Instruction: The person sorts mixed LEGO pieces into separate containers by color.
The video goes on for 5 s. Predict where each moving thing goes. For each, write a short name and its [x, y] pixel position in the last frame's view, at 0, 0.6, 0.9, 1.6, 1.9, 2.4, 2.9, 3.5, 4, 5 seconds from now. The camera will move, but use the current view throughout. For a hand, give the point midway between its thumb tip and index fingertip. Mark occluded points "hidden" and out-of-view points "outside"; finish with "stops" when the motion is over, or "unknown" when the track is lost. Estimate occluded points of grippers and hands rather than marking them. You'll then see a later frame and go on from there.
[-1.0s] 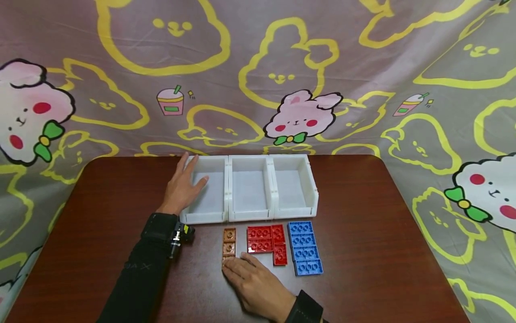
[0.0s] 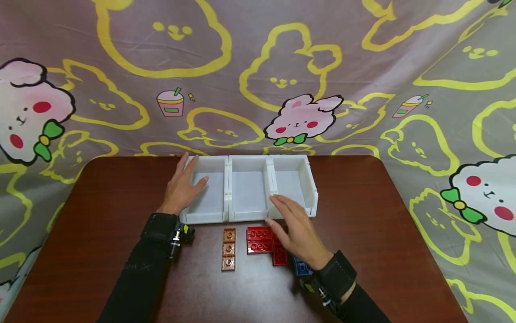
orange square LEGO brick: [229, 235] [229, 235] [229, 235] [229, 235] [229, 235] [229, 235] [229, 231] [211, 190] [212, 199] [222, 210]
left hand: [198, 166] [197, 167] [197, 167] [198, 170] [219, 208] [236, 242] [237, 239] [210, 189] [212, 198] [220, 206]
right hand: [264, 211] [298, 176] [296, 174] [293, 173] [293, 173] [295, 174] stops

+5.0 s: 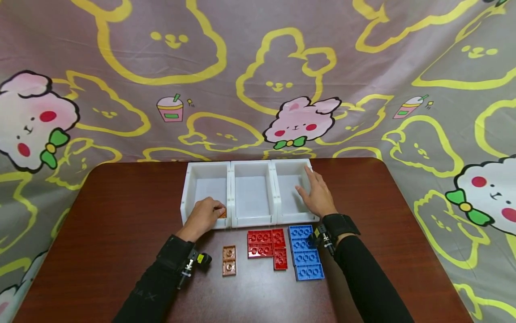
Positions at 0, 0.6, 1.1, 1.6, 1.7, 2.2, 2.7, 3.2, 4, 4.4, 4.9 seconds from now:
orange square LEGO brick: [229, 252] [229, 252] [231, 243] [214, 197] [215, 196] [216, 201] [222, 204] stops
orange square LEGO brick: [229, 267] [229, 267] [229, 267] [229, 267] [229, 267] [229, 267] [229, 267] [229, 267] [228, 267] [218, 233] [208, 192]
left hand: [220, 209] [227, 238] [229, 234] [211, 199] [211, 200] [216, 196] [217, 198] [218, 197] [231, 261] [223, 233] [209, 190]

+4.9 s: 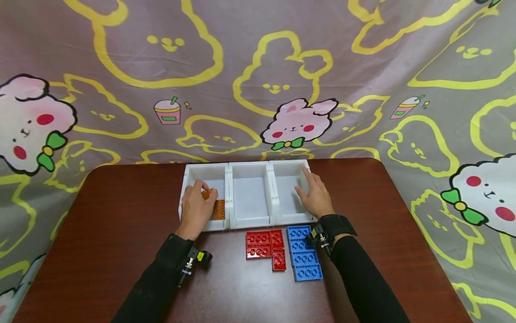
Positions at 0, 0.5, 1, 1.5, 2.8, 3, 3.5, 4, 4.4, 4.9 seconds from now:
orange square LEGO brick: [206, 194] [216, 192] [221, 195] stops
long red LEGO brick: [258, 238] [258, 238] [258, 238] [258, 238] [258, 238] [258, 238] [258, 238] [252, 240] [245, 230] [245, 207]
left hand: [208, 191] [212, 193] [215, 191] [217, 192] [197, 178] stops
right hand: [295, 177] [295, 176] [295, 177] [295, 177] [295, 178] [295, 181] [249, 235] [241, 240] [232, 229] [241, 210]

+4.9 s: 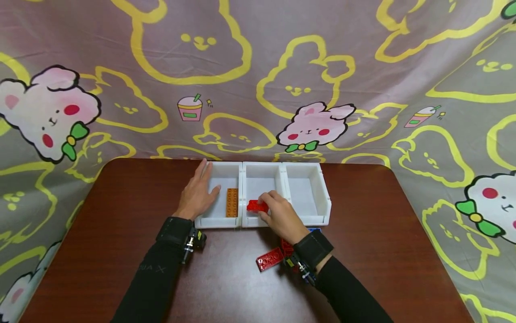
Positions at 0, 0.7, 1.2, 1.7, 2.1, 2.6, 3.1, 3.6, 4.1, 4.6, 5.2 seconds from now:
long red LEGO brick: [270, 259] [270, 259] [270, 259] [266, 261] [260, 251] [261, 198] [256, 202] stops
right hand: [255, 209] [259, 211] [257, 214] [253, 255] [248, 251] [258, 202] [256, 200] [258, 202] [257, 204] [263, 205] [281, 235]

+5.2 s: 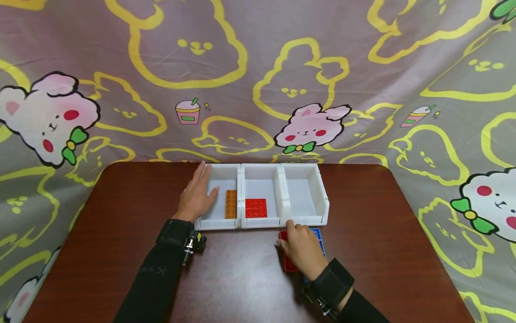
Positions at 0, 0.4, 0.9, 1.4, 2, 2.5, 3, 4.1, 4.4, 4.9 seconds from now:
short red LEGO brick: [284, 238] [276, 236] [267, 208] [254, 190] [248, 189] [249, 191] [249, 191] [249, 198] [249, 206] [250, 212]
right hand: [279, 235] [272, 232] [259, 209] [252, 191] [247, 191] [245, 208] [258, 217] [248, 200] [249, 208] [250, 215]

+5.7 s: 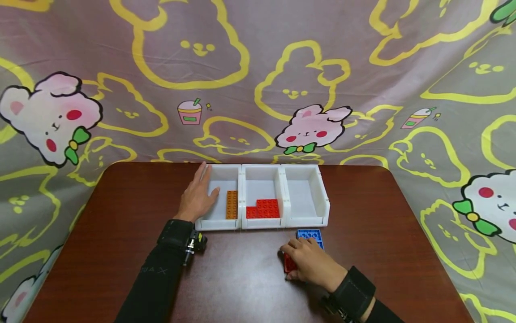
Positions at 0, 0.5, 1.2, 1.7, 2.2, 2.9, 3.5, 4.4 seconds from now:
short red LEGO brick: [289, 262] [276, 243] [257, 186] [252, 192] [251, 193] [250, 199] stops
right hand: [279, 263] [264, 243] [249, 187] [248, 190] [246, 187] [244, 195] [258, 188] [301, 234]

